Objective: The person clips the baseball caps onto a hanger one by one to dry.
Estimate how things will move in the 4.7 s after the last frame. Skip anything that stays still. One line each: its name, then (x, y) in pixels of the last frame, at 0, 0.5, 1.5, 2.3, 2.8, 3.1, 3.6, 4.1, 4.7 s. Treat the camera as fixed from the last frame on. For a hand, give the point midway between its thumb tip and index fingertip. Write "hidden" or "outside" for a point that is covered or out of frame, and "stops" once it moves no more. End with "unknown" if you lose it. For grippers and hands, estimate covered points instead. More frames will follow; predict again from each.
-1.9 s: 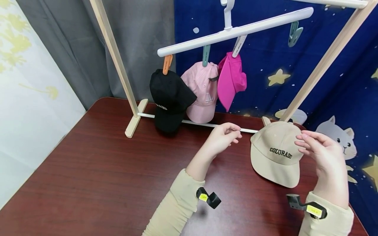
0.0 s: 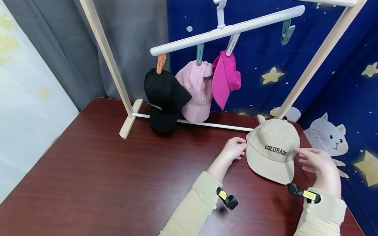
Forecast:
beige Colorado baseball cap: (272, 151) (272, 151) (272, 151) (272, 151) (271, 150) (271, 149) (270, 148) (268, 146) (268, 143)
right hand: (296, 150) (293, 154) (291, 157) (287, 159) (285, 160) (286, 158) (286, 155) (285, 153) (283, 149)

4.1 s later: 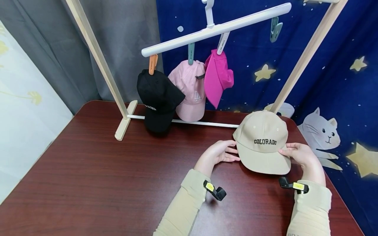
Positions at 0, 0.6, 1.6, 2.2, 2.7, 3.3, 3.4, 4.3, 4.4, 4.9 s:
beige Colorado baseball cap: (262, 142) (261, 139) (262, 134) (263, 130) (263, 127) (264, 125) (264, 125) (261, 120) (262, 118) (258, 111)
left hand: (234, 144) (235, 144) (235, 138) (235, 134) (237, 133) (235, 130) (235, 130) (232, 123) (232, 122) (230, 119)
right hand: (279, 149) (277, 145) (278, 141) (279, 136) (280, 134) (280, 131) (281, 130) (277, 127) (277, 126) (278, 115)

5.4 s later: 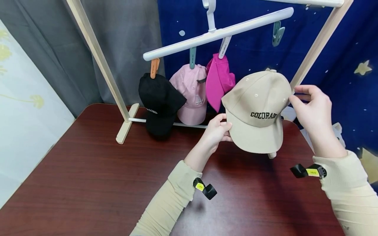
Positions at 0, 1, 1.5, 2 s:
right hand: (292, 91) (288, 45) (284, 30) (282, 23)

